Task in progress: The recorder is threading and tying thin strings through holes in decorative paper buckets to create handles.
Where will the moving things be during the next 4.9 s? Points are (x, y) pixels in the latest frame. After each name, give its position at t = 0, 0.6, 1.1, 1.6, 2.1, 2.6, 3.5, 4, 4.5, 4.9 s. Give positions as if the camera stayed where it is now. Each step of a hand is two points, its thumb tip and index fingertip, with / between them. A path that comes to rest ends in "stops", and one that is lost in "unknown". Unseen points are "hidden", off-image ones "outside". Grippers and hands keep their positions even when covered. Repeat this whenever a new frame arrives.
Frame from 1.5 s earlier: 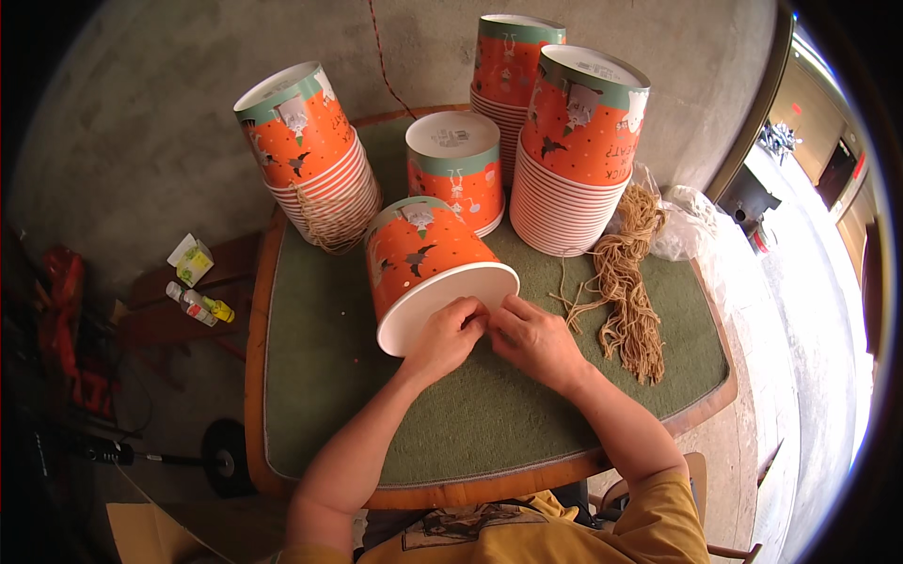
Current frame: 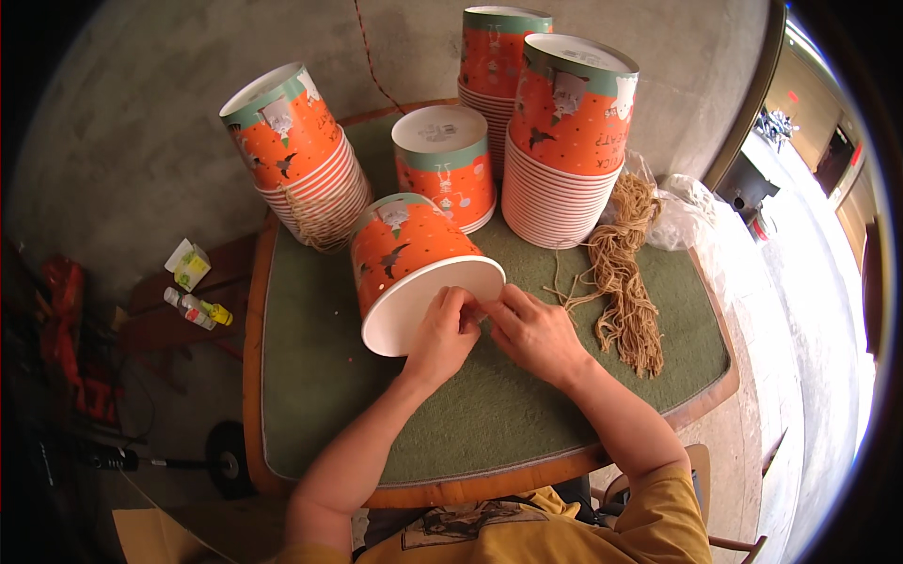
thin twine string: (477, 309) (474, 310) (476, 314) (475, 315) (478, 320) (475, 321) (470, 329) (472, 325) stops
left hand: (471, 322)/(471, 303) (469, 314)/(463, 305) (469, 312)/(461, 305) (469, 316)/(468, 306) (473, 312)/(472, 312) (472, 309)/(471, 310) (458, 300)/(453, 302) (455, 297)/(454, 300) (472, 309)/(468, 306) (470, 314)/(470, 315)
right hand: (498, 326)/(489, 303) (492, 323)/(484, 300) (483, 322)/(486, 309) (483, 321)/(491, 314) (486, 324)/(490, 313) (488, 324)/(488, 309) (486, 335)/(491, 327) (490, 340)/(494, 332) stops

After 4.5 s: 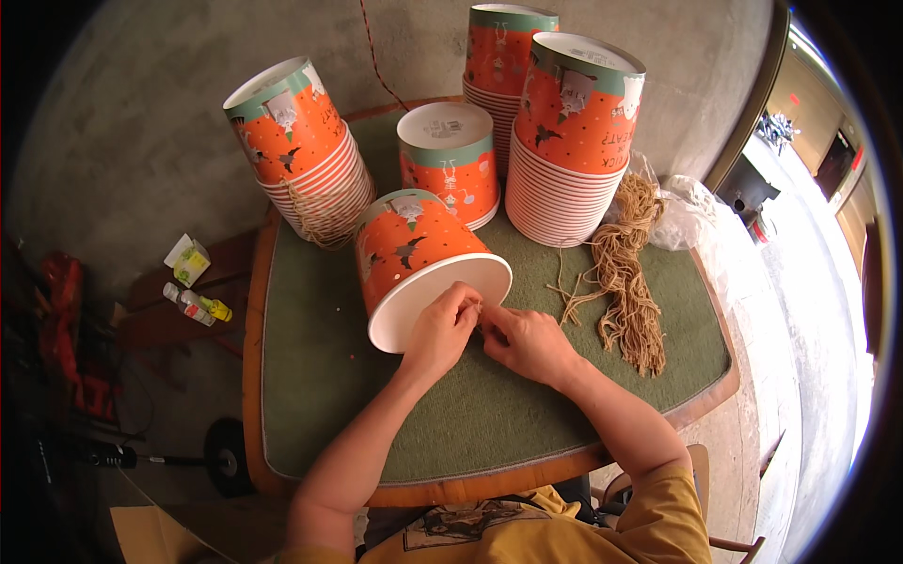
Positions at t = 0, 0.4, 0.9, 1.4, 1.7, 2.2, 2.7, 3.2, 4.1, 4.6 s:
thin twine string: (478, 320) (479, 323) (476, 327) (480, 317) (484, 311) (511, 313) (530, 301) (545, 318) stops
left hand: (475, 307)/(471, 304) (473, 312)/(473, 313) (468, 309)/(464, 307) (473, 336)/(472, 322) (473, 330)/(472, 323) (470, 321)/(464, 319) (468, 318)/(466, 314) (469, 309)/(469, 311) (462, 318)/(460, 302) (458, 323)/(466, 311)
right hand: (491, 340)/(494, 328) (491, 341)/(494, 329) (489, 341)/(492, 330) (486, 339)/(491, 331) (490, 333)/(494, 326) (525, 310)/(525, 315) (491, 333)/(503, 319) (476, 334)/(489, 309) (476, 320)/(482, 313) (474, 318)/(481, 315)

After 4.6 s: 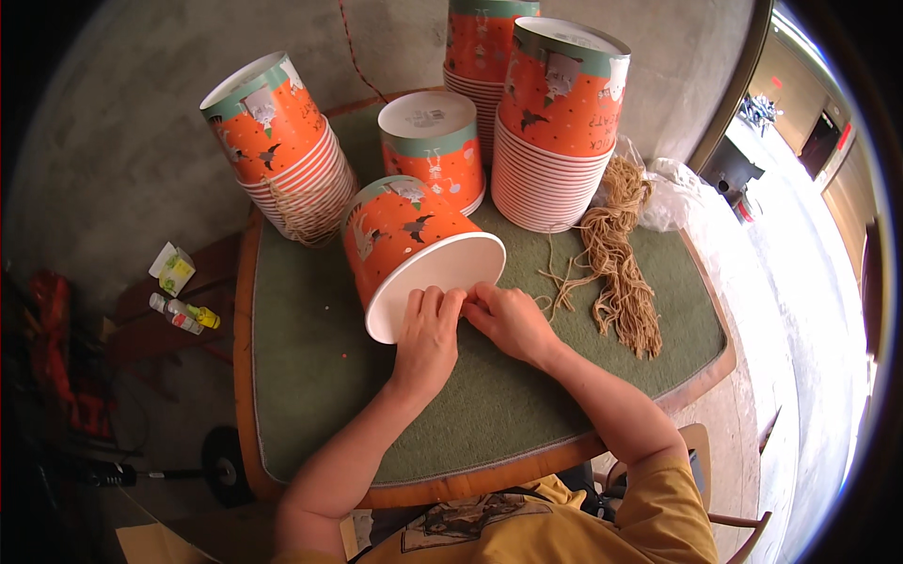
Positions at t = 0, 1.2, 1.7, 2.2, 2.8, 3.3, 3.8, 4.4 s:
orange Halloween paper bucket: (418, 254) (405, 260) (410, 256) (410, 257) (401, 259) stops
left hand: (450, 315)/(458, 302) (445, 309)/(441, 304) (444, 321)/(443, 310) (445, 316)/(441, 309) (438, 316)/(434, 309) stops
right hand: (466, 309)/(473, 305) (462, 315)/(461, 308) (463, 313)/(464, 311) (460, 314)/(462, 310) (466, 328)/(469, 315) (469, 332)/(472, 321) stops

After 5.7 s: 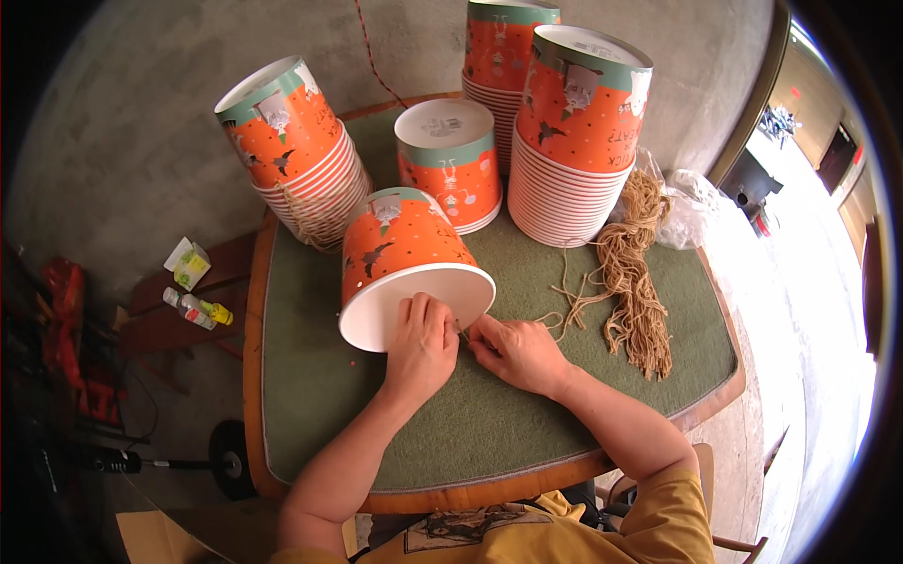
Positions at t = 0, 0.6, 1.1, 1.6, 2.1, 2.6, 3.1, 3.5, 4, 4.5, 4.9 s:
orange Halloween paper bucket: (411, 266) (412, 267) (418, 265) (372, 291) (363, 255) (360, 252) (371, 227) stops
thin twine string: (550, 317) (552, 316) (551, 321) (534, 312) (506, 296) (426, 245) (414, 253) stops
left hand: (446, 324)/(444, 317) (446, 320)/(444, 313) (450, 321)/(446, 315) (425, 344)/(423, 331) (388, 255)/(385, 247) (386, 246)/(381, 241) (377, 248)/(372, 242) (381, 247)/(376, 244) (378, 247)/(379, 243) (386, 250)/(381, 252) (383, 253)/(382, 256)
right hand: (478, 350)/(483, 336) (479, 348)/(484, 336) (478, 346)/(481, 336) (451, 374)/(453, 366) (452, 265)/(443, 233) (419, 271)/(415, 247) (414, 267)/(414, 251) (404, 271)/(405, 256) stops

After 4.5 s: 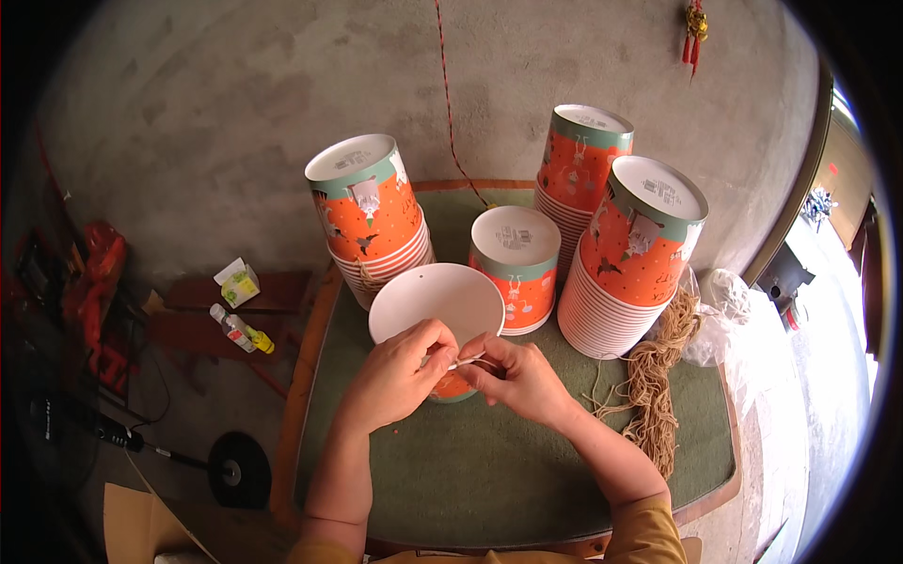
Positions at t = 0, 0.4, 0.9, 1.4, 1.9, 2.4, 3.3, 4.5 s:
thin twine string: (470, 360) (469, 358) (471, 366) (455, 374) (472, 371) (457, 385) (506, 422) (502, 421)
left hand: (452, 351)/(447, 350) (449, 353)/(447, 355) (448, 377)/(443, 376) (440, 389)/(447, 387) (441, 386)/(446, 383) (438, 383)/(447, 379) (437, 385)/(448, 382) (448, 385)/(449, 384)
right hand: (464, 370)/(463, 362) (462, 366)/(466, 360) (458, 373)/(459, 367) (464, 380)/(455, 373) (478, 373)/(484, 351) (473, 413)/(478, 390) (633, 522)/(579, 493) (664, 533)/(591, 510)

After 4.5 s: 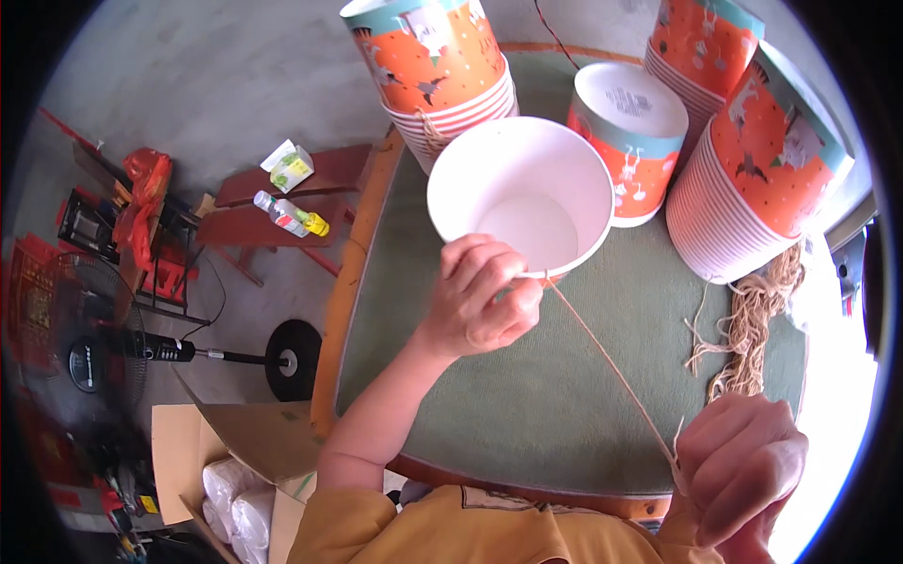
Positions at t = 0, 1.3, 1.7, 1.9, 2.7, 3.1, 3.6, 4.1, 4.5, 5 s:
orange Halloween paper bucket: (519, 202) (528, 211) (531, 211) (535, 209) (533, 201) (550, 236) (558, 263) (553, 257) (539, 248) (520, 248)
thin twine string: (617, 371) (599, 272) (563, 296) (563, 294) (607, 248) (626, 303) (634, 337) (631, 330) (633, 308) (540, 331)
left hand: (528, 286)/(531, 287) (486, 250)/(500, 249) (487, 249)/(501, 244) (496, 253)/(502, 214) (542, 282)/(461, 218) (493, 300)/(472, 198) (453, 296)/(490, 226) (431, 284)/(489, 214) (468, 319)/(440, 214) (429, 278)/(443, 216)

